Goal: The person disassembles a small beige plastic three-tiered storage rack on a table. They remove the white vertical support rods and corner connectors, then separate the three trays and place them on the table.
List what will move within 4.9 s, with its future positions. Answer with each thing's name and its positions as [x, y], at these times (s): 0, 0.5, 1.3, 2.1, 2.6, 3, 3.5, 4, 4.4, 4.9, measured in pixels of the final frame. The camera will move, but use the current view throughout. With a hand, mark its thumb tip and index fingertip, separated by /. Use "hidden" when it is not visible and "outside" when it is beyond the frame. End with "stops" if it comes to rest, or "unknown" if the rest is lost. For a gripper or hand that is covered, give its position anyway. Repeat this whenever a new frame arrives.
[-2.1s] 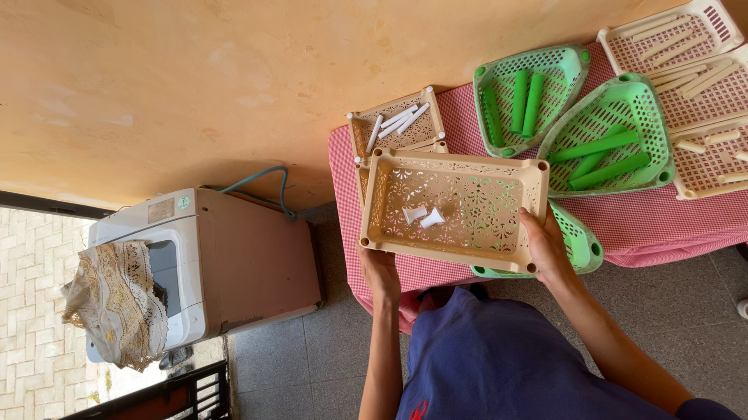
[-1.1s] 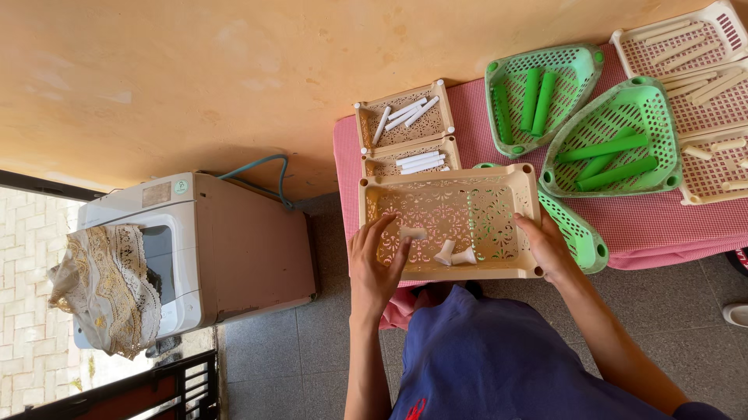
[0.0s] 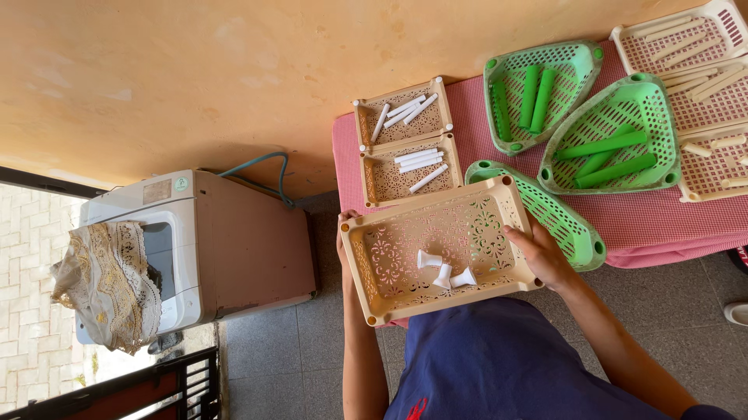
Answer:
beige rectangular plastic tray: [442, 250] [441, 235] [396, 249] [391, 238] [401, 239] [411, 240] stops
green triangular plastic tray: [545, 219] [545, 219] [545, 219] [545, 219] [545, 219] [545, 219] [545, 219] outside outside outside
small white corner connector: [349, 216] [332, 239] [392, 236] stops
left hand: [344, 221]/[354, 216] [334, 240]/[335, 234] [345, 258]/[344, 262] [354, 242]/[354, 243] [356, 243]/[338, 233] [387, 243]/[374, 229] [515, 281]/[513, 269] [526, 248]/[525, 243] [521, 228]/[494, 213] [508, 234]/[483, 230]
right hand: [508, 230]/[501, 214] [500, 227]/[501, 212] [439, 240]/[448, 235] [425, 229]/[443, 210] [453, 249]/[454, 242] [501, 263]/[494, 260] [625, 303]/[610, 299] [635, 262]/[622, 264] [629, 220]/[625, 226] [599, 224]/[599, 215]

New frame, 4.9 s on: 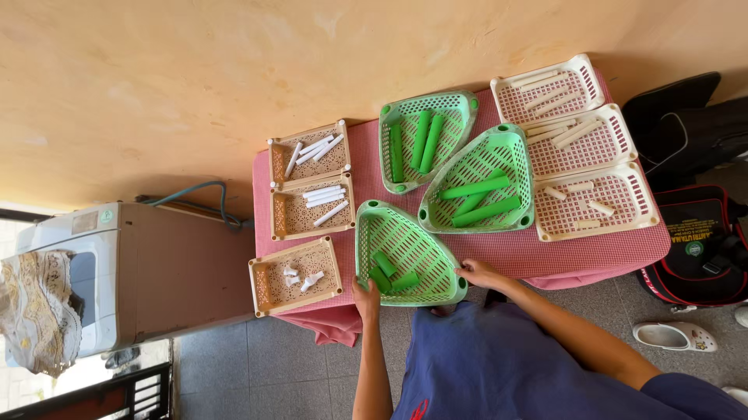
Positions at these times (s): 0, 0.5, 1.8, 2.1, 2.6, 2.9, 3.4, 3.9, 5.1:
green triangular plastic tray: [404, 258] [405, 258] [413, 275] [406, 270] [423, 183] [416, 205] [429, 216] [445, 222] [416, 227]
short green tube: [406, 281] [406, 281] [406, 281] [406, 281] [406, 281] [406, 281] [454, 233] [466, 235] [515, 177]
left hand: [370, 275]/[352, 271] [366, 279]/[352, 268] [388, 299]/[391, 302] [377, 302]/[381, 310] [374, 213]/[384, 208] [378, 225]/[377, 221] [394, 240]/[394, 231] [414, 245]/[413, 236] [378, 257]/[388, 247]
right hand: [445, 268]/[458, 256] [452, 274]/[458, 267] [446, 279]/[444, 280] [442, 283]/[444, 282] [454, 210]/[470, 195] [456, 230]/[471, 219] [450, 255]/[450, 210] [481, 246]/[476, 227] [558, 179]/[541, 177]

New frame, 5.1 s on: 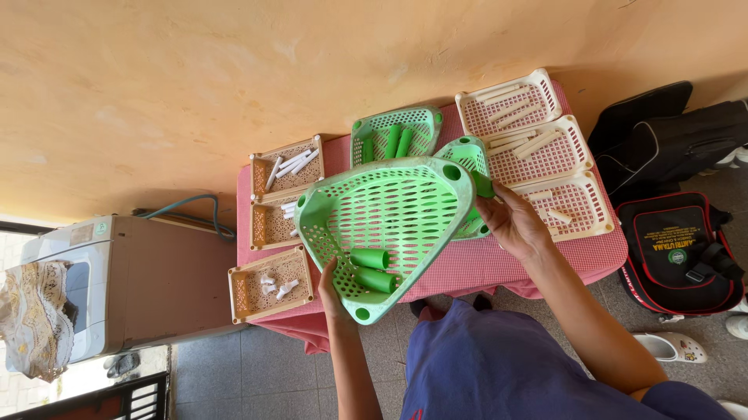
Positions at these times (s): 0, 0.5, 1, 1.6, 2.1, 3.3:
green triangular plastic tray: [383, 233] [386, 238] [393, 241] [404, 240] [410, 238] [380, 188]
short green tube: [482, 184] [486, 197] [494, 211] hidden hidden hidden
short green tube: [369, 258] [369, 258] [369, 258] [369, 258] [369, 258] [447, 245]
left hand: [333, 261]/[344, 252] [334, 264]/[346, 257] [341, 263]/[353, 258] [358, 259]/[362, 252] [365, 252]/[379, 247] [361, 240]/[371, 228]
right hand: [496, 185]/[483, 184] [497, 190]/[487, 193] [495, 197]/[480, 209] [496, 204]/[482, 217] [473, 214]/[478, 189] [456, 239]/[449, 242]

